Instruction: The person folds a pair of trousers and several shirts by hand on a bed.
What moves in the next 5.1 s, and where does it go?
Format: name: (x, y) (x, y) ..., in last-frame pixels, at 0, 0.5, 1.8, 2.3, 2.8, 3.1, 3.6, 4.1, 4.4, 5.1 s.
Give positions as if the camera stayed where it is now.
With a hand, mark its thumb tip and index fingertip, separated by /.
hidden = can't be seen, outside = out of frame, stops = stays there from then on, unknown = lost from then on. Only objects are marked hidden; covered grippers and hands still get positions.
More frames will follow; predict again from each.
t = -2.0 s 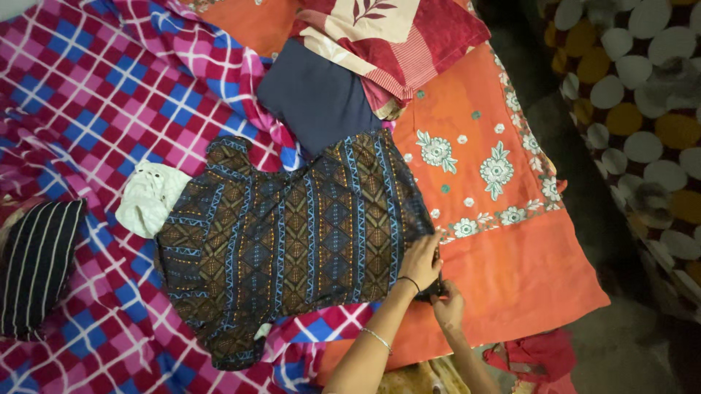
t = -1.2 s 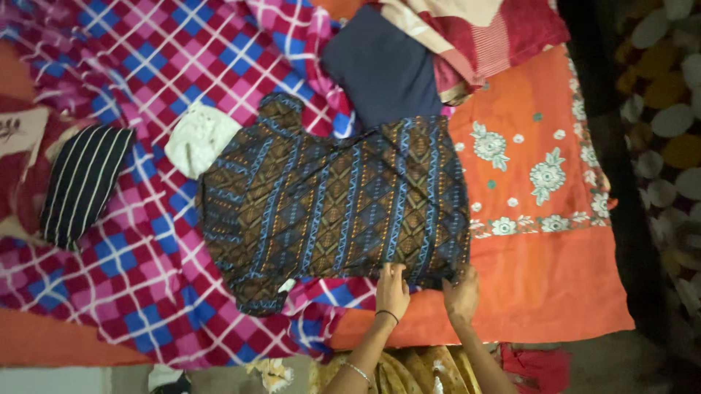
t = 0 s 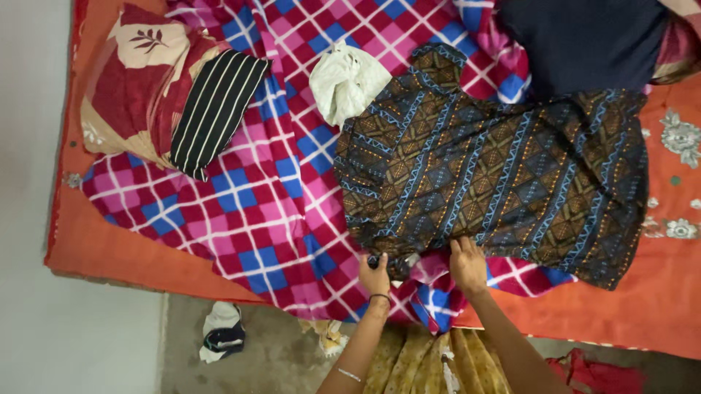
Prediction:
dark brown and blue patterned shirt: (490, 175) (488, 183) (489, 179) (486, 171) (487, 170) (488, 173) (471, 172) (467, 170) (469, 167) (477, 166)
left hand: (387, 254)/(377, 255) (358, 269)/(357, 272) (349, 231)/(339, 230) (360, 184)/(359, 182) (370, 202)/(361, 193) (443, 227)/(441, 217) (504, 248)/(507, 241) (525, 251)/(518, 244) (531, 222)/(524, 217) (537, 123)/(536, 107)
right hand: (456, 253)/(453, 242) (428, 275)/(431, 266) (419, 253)/(418, 249) (429, 168)/(424, 165) (444, 229)/(450, 220) (489, 245)/(496, 227) (569, 263)/(566, 257) (609, 252)/(597, 243) (619, 233)/(608, 222) (619, 126)/(624, 102)

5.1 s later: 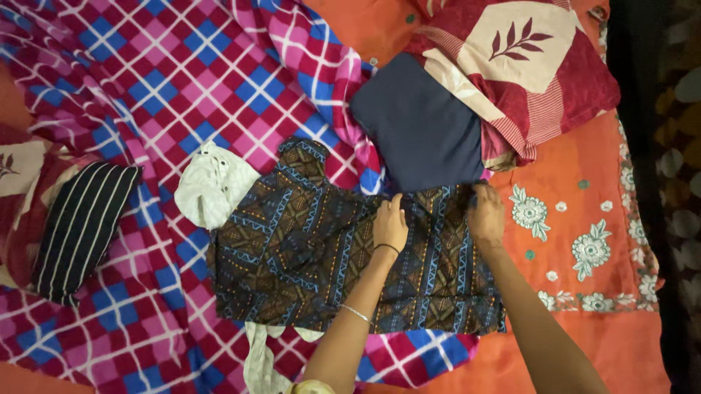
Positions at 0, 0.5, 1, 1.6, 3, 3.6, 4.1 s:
left hand: (402, 210)/(399, 195) (418, 207)/(408, 203) (430, 210)/(416, 202) (430, 215)/(415, 206) (447, 212)/(448, 201) (404, 201)/(403, 197) (395, 256)/(399, 251)
right hand: (476, 207)/(476, 185) (476, 202)/(478, 194) (484, 213)/(495, 202) (487, 219)/(499, 208) (497, 199)/(497, 204) (503, 206)/(500, 201) (480, 265)/(479, 251)

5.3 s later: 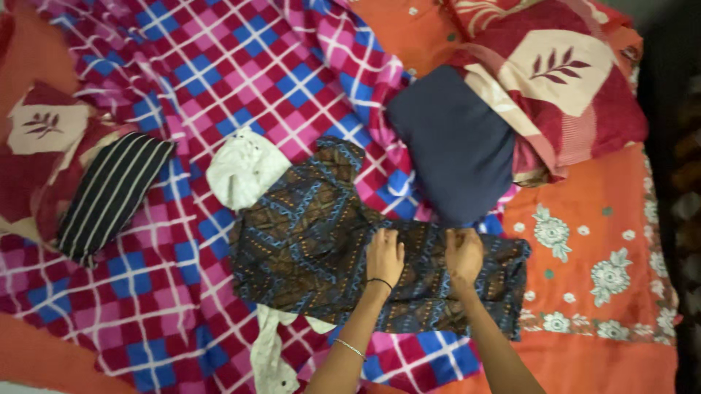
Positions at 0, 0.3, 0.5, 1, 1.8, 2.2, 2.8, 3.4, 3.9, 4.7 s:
dark brown and blue patterned shirt: (367, 268) (369, 269) (381, 271) (384, 270) (381, 272) (373, 270) (370, 266) (365, 263) (366, 266) (381, 268)
left hand: (402, 245)/(396, 234) (321, 229)/(316, 223) (300, 236)/(300, 231) (315, 232)/(314, 227) (313, 226)/(314, 215) (262, 284)/(265, 285) (266, 290)/(260, 286) (244, 285)/(237, 283) (286, 246)/(284, 239) (319, 183)/(314, 179)
right hand: (451, 232)/(459, 235) (374, 237)/(381, 236) (347, 252)/(359, 243) (357, 256)/(363, 244) (351, 252)/(356, 246) (315, 315)/(309, 304) (283, 269)/(283, 251) (257, 257)/(259, 245) (345, 258)/(351, 255) (364, 207)/(371, 200)

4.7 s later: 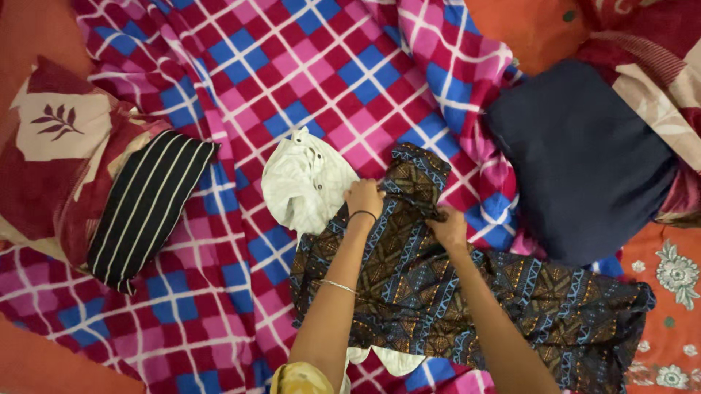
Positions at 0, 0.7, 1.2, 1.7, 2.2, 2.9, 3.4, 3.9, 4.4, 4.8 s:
dark brown and blue patterned shirt: (455, 295) (468, 303) (466, 300) (470, 304) (471, 307) (454, 301) stops
left hand: (382, 193)/(376, 188) (360, 251)/(352, 239) (363, 232)/(356, 230) (344, 265)/(334, 259) (442, 304)/(436, 289) (512, 311)/(507, 296) (562, 301)/(557, 287) (570, 316)/(567, 300) (585, 383)/(586, 366) (588, 389)/(588, 365)
right hand: (429, 220)/(437, 211) (413, 287)/(418, 269) (402, 255)/(410, 244) (400, 274)/(413, 260) (491, 302)/(501, 300) (572, 318)/(579, 303) (598, 264)/(617, 261) (624, 286)/(625, 299) (601, 328)/(610, 337) (583, 351)/(593, 343)

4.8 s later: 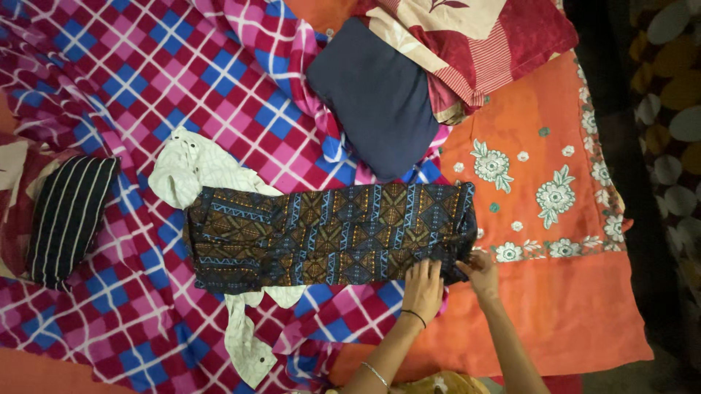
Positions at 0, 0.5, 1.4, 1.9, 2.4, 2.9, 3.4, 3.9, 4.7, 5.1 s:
left hand: (443, 280)/(438, 260) (449, 279)/(452, 262) (438, 279)/(435, 252) (443, 284)/(441, 271) (449, 301)/(460, 278) (438, 289)/(443, 274) (441, 265)/(454, 250) (458, 252)/(458, 249) stops
right hand: (456, 257)/(465, 248) (470, 257)/(462, 259) (454, 270)/(453, 264) (464, 264)/(464, 260) (466, 275)/(468, 269) (453, 272)/(464, 269) (473, 267)/(475, 261) (471, 283)/(469, 275) (488, 288)/(487, 274) (461, 288)/(468, 288)

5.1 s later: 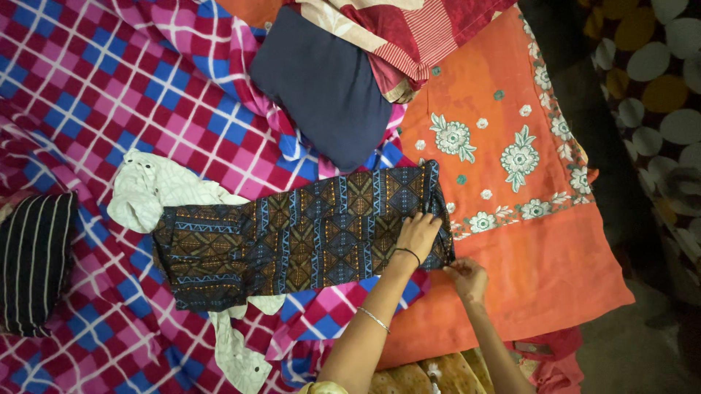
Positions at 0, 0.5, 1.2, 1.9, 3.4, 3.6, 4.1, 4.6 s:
dark brown and blue patterned shirt: (305, 238) (304, 237) (305, 238) (299, 242) (270, 245) stops
left hand: (430, 229)/(435, 225) (430, 231)/(436, 223) (431, 232)/(440, 221) (462, 223)/(449, 184) (323, 205)/(318, 208) (322, 207)/(312, 205) (329, 192)/(320, 193) (324, 209)/(316, 213)
right hand: (445, 266)/(452, 264) (442, 266)/(450, 260) (454, 261)/(461, 258) (434, 261)/(443, 260) (337, 288)/(328, 276) (338, 293)/(321, 273) (339, 227)/(344, 213) (337, 234)/(333, 221)

